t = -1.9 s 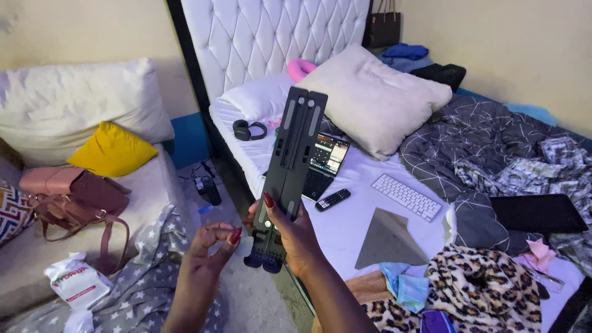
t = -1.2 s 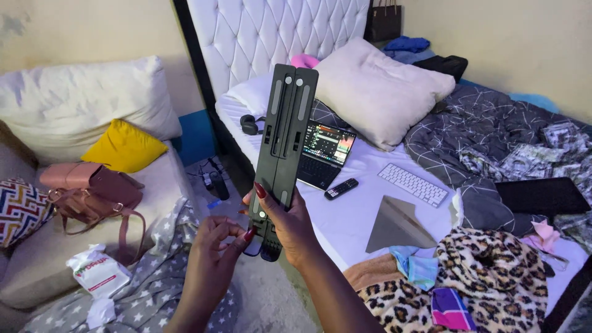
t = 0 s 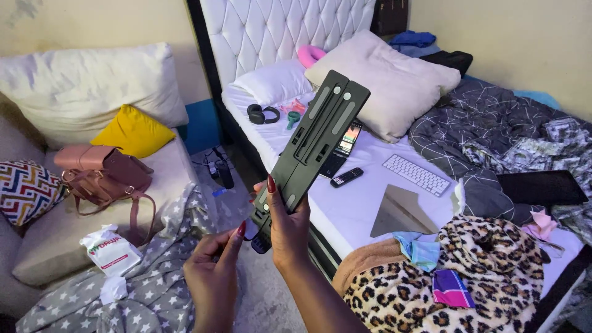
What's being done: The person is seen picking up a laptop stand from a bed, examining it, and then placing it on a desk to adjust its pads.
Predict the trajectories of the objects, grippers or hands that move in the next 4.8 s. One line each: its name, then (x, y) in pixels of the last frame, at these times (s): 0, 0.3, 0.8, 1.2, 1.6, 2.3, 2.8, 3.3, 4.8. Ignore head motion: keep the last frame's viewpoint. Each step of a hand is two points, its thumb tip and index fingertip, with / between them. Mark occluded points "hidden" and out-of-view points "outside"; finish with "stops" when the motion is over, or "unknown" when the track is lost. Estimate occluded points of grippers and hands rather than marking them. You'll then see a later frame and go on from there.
black folding laptop stand: (308, 157) (308, 156) (289, 160) (283, 160) (279, 156) (262, 148) (266, 149) (265, 152) (259, 154)
right hand: (271, 184)/(269, 179) (271, 184)/(267, 181) (265, 185)/(261, 178) (260, 186)/(255, 181) (256, 183)/(252, 178) (247, 207)/(247, 180) (257, 204)/(251, 182) (255, 206)/(252, 182) (250, 212)/(248, 187)

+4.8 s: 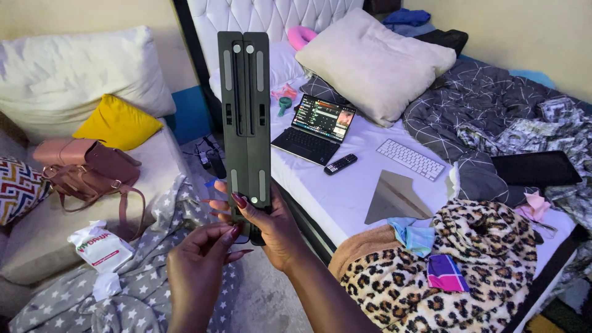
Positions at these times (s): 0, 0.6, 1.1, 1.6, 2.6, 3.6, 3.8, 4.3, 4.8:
black folding laptop stand: (247, 139) (249, 139) (247, 139) (275, 149) (333, 205) (343, 185) stops
leopard print fleece garment: (446, 274) (446, 274) (446, 274) (446, 274) (446, 274) (446, 274) (446, 274) (554, 302) outside
left hand: (229, 232)/(234, 229) (230, 233)/(230, 228) (224, 233)/(229, 228) (234, 230)/(248, 231) (310, 219)/(317, 226) (342, 266)/(330, 258) (353, 267)/(340, 262) (377, 300)/(376, 300) (477, 227)/(472, 232)
right hand: (240, 201)/(237, 174) (241, 200)/(238, 174) (240, 201)/(238, 172) (261, 201)/(262, 175) (336, 213)/(326, 214) (362, 265)/(366, 262) (363, 298)/(369, 290) (353, 326)/outside (437, 303)/(429, 309)

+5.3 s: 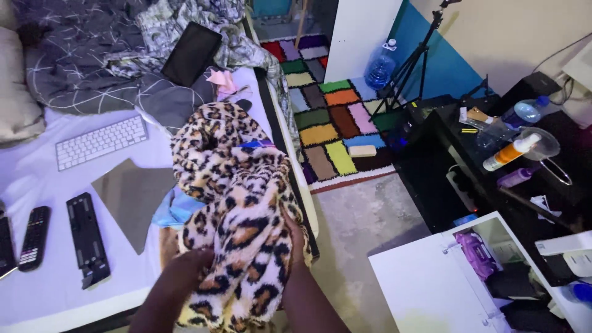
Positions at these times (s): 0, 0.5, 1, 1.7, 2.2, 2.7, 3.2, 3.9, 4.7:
leopard print fleece garment: (236, 217) (219, 241) (181, 232) (211, 220) (176, 200) (188, 175) (220, 193) (259, 169) (243, 199)
left hand: (210, 253)/(215, 261) (152, 246)/(164, 246) (61, 114)/(86, 113) (95, 107)/(117, 105) (150, 162)/(176, 161) (73, 40)/(88, 62) (200, 153)/(189, 158) (197, 137)/(214, 125) (241, 182)/(239, 171)
right hand: (282, 209)/(259, 200) (246, 190)/(232, 182) (166, 259)/(243, 202) (186, 226)/(195, 225) (204, 155)/(208, 163) (217, 177)/(231, 175) (259, 137)/(245, 132) (182, 102)/(203, 91) (268, 186)/(268, 187)

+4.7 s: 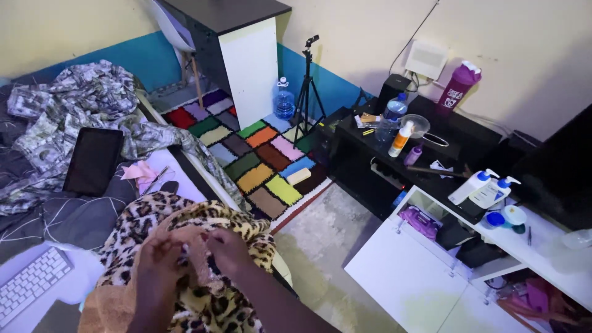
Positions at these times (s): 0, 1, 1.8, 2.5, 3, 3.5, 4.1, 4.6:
leopard print fleece garment: (185, 264) (191, 256) (198, 253) (194, 268) (187, 266) (192, 257) (198, 250) (202, 251)
left hand: (177, 249)/(171, 240) (187, 240)/(188, 229) (203, 244)/(203, 226) (216, 256)/(214, 255) (222, 269)/(221, 257) (169, 283)/(172, 262) (141, 261)/(143, 233) (142, 287)/(140, 255)
right hand: (206, 240)/(207, 240) (192, 251)/(189, 235) (206, 249)/(200, 235) (239, 239)/(237, 244) (221, 247)/(216, 236) (199, 256)/(195, 232) (190, 269)/(177, 242) (201, 249)/(188, 235)

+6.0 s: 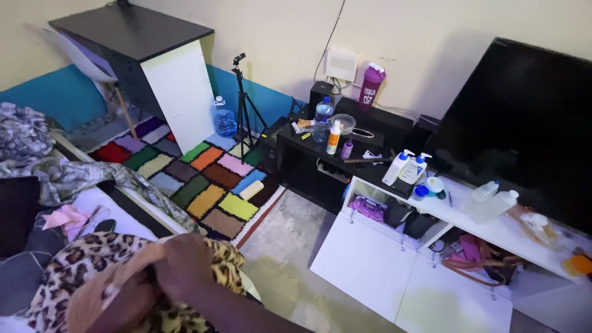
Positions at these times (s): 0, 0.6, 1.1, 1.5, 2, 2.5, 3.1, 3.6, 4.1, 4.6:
leopard print fleece garment: (134, 277) (155, 297) (119, 292) (149, 286) (144, 284) (78, 281) (90, 314) (16, 307) (49, 326) (72, 256)
left hand: (148, 319)/(161, 288) (109, 311)/(86, 302) outside unknown
right hand: (159, 260)/(163, 256) (217, 247)/(218, 238) (104, 269)/(122, 218) outside outside/(108, 302) outside/(116, 275) outside outside (69, 308)/(84, 284) (17, 125)/(44, 132)

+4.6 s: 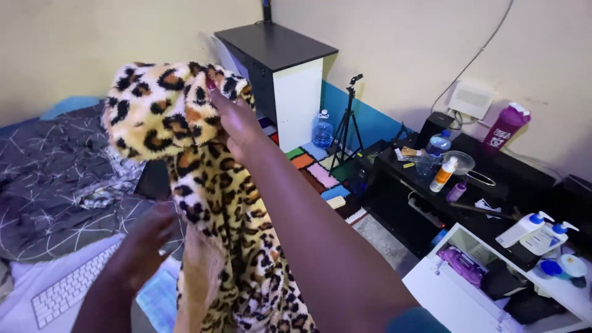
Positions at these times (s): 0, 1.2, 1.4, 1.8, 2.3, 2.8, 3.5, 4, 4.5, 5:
leopard print fleece garment: (211, 194) (206, 251) (215, 247) (209, 251) (212, 282) (238, 278) (237, 270) (236, 266) (247, 258) (241, 265)
left hand: (161, 215)/(174, 208) (115, 229)/(123, 230) (147, 230)/(163, 233) (158, 260)/(162, 269) (122, 221)/(137, 221) (176, 283)/(170, 275) (205, 289)/(208, 277) (194, 306)/(191, 305) (211, 299)/(205, 279) (205, 289)/(206, 286)
right hand: (211, 90)/(216, 99) (235, 228)/(233, 238) (239, 213)/(235, 224) (250, 187)/(246, 199) (194, 281)/(199, 263) (195, 260)/(203, 251) (188, 293)/(193, 284) (212, 279)/(214, 270) (212, 282)/(215, 270) (231, 261)/(237, 259)

